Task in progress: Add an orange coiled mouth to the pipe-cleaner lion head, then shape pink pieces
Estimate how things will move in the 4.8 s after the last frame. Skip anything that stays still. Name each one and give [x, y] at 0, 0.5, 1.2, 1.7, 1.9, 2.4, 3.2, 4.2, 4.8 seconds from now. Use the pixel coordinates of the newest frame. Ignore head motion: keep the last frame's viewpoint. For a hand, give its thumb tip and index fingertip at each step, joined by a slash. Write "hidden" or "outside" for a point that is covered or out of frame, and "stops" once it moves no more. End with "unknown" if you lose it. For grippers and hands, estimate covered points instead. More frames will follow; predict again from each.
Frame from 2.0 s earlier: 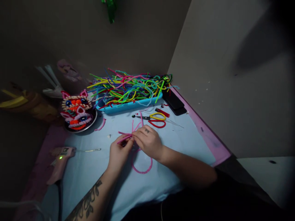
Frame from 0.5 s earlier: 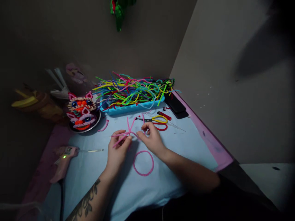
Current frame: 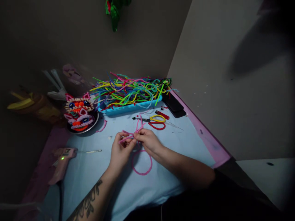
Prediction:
pink pipe-cleaner star: [134, 136] [137, 132] [139, 127] [138, 128] [143, 125] [136, 145] [133, 139] [131, 141] [119, 131]
left hand: [137, 140]/[129, 136] [125, 134]/[125, 138] [138, 140]/[137, 146] [139, 143]/[138, 147] [140, 143]/[139, 141] [127, 136]/[125, 139] [135, 141]/[134, 140] [131, 141]/[131, 143] [121, 130]/[121, 133]
right hand: [132, 134]/[137, 137] [136, 131]/[140, 134] [139, 126]/[142, 131] [138, 127]/[142, 131] [141, 126]/[145, 129] [132, 147]/[139, 146] [130, 142]/[135, 138] [140, 129]/[141, 132] [127, 147]/[129, 147]

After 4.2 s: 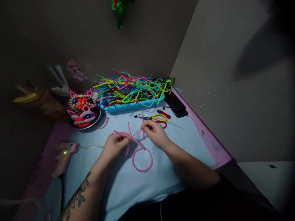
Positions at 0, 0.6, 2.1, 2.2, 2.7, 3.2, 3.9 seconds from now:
pink pipe-cleaner star: [132, 138] [121, 128] [141, 126] [142, 125] [141, 127] [140, 129] [133, 136]
left hand: [132, 138]/[132, 140] [123, 127]/[123, 130] [130, 131]/[128, 136] [131, 133]/[128, 138] [126, 131]/[123, 136] [122, 126]/[124, 125] [127, 134]/[129, 129]
right hand: [141, 126]/[142, 129] [128, 143]/[130, 143] [141, 126]/[143, 129] [141, 125]/[144, 128] [140, 126]/[142, 130] [139, 129]/[142, 131] [133, 134]/[136, 137]

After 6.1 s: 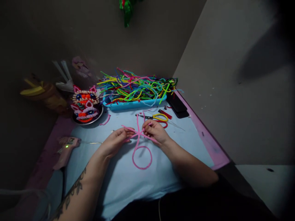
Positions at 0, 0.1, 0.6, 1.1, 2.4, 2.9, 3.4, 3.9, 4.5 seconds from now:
pink pipe-cleaner star: [139, 133] [138, 136] [134, 137] [133, 136] [130, 137] [132, 138] [130, 135] [131, 135] [137, 128]
left hand: [128, 130]/[133, 130] [134, 135]/[135, 136] [135, 136]/[132, 139] [135, 137]/[131, 141] [131, 137]/[128, 142] [133, 138]/[129, 144] [131, 134]/[127, 140] [133, 135]/[128, 141] [129, 129]/[127, 126]
right hand: [145, 127]/[144, 128] [143, 129]/[143, 129] [138, 134]/[137, 131] [136, 136]/[135, 136] [139, 131]/[138, 132] [138, 133]/[137, 136] [142, 124]/[142, 127] [141, 124]/[142, 126] [138, 128]/[139, 130]

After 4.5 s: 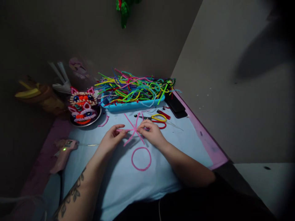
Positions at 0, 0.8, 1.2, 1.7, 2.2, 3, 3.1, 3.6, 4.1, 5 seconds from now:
pink pipe-cleaner star: [136, 130] [136, 131] [136, 131] [136, 132] [137, 129] [138, 123] [138, 124] [127, 130] [123, 131] [126, 134]
left hand: [128, 130]/[126, 127] [133, 139]/[132, 134] [128, 130]/[124, 133] [130, 132]/[124, 129] [128, 130]/[122, 124] [128, 129]/[128, 127] [132, 132]/[130, 127] [129, 130]/[126, 133] [125, 131]/[123, 134] [129, 134]/[125, 138]
right hand: [137, 129]/[137, 131] [134, 131]/[137, 133] [135, 132]/[138, 133] [134, 133]/[138, 134] [136, 129]/[139, 132] [139, 125]/[141, 127] [137, 127]/[139, 127] [133, 134]/[134, 129] [138, 129]/[138, 125] [141, 126]/[142, 130]

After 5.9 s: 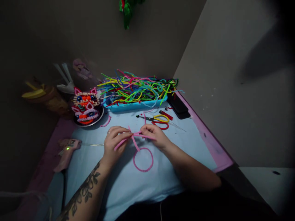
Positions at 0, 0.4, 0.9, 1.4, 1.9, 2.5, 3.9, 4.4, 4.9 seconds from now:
pink pipe-cleaner star: [132, 135] [133, 131] [132, 137] [131, 140] [128, 139] [128, 142] [130, 131] [133, 136] [129, 135]
left hand: [131, 136]/[132, 134] [121, 126]/[128, 127] [135, 138]/[132, 142] [134, 140]/[130, 143] [129, 139]/[126, 142] [131, 141]/[127, 145] [131, 133]/[128, 133] [136, 137]/[132, 137] [131, 136]/[127, 140]
right hand: [140, 130]/[140, 134] [142, 128]/[143, 131] [136, 137]/[135, 138] [136, 141]/[138, 143] [142, 139]/[140, 141] [144, 131]/[139, 124] [139, 131]/[138, 130] [135, 135]/[136, 138] [139, 138]/[138, 137]

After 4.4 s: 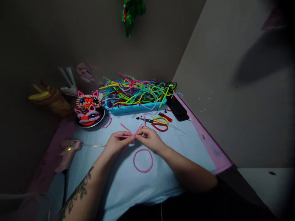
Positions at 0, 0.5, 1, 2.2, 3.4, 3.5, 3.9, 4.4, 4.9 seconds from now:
pink pipe-cleaner star: [134, 136] [129, 135] [124, 132] [125, 130] [133, 126] [130, 131] [133, 134] [131, 136] [130, 136]
left hand: [136, 138]/[133, 138] [131, 136]/[128, 140] [127, 133]/[124, 138] [127, 129]/[125, 136] [130, 131]/[130, 129] [131, 131]/[130, 132] [133, 135]/[131, 136] [134, 136]/[131, 141] [131, 135]/[130, 140]
right hand: [136, 136]/[136, 138] [140, 138]/[139, 138] [142, 131]/[137, 128] [132, 144]/[130, 140] [136, 131]/[137, 133] [134, 135]/[134, 135] [135, 134]/[134, 136] [139, 139]/[138, 139] [144, 138]/[142, 138]

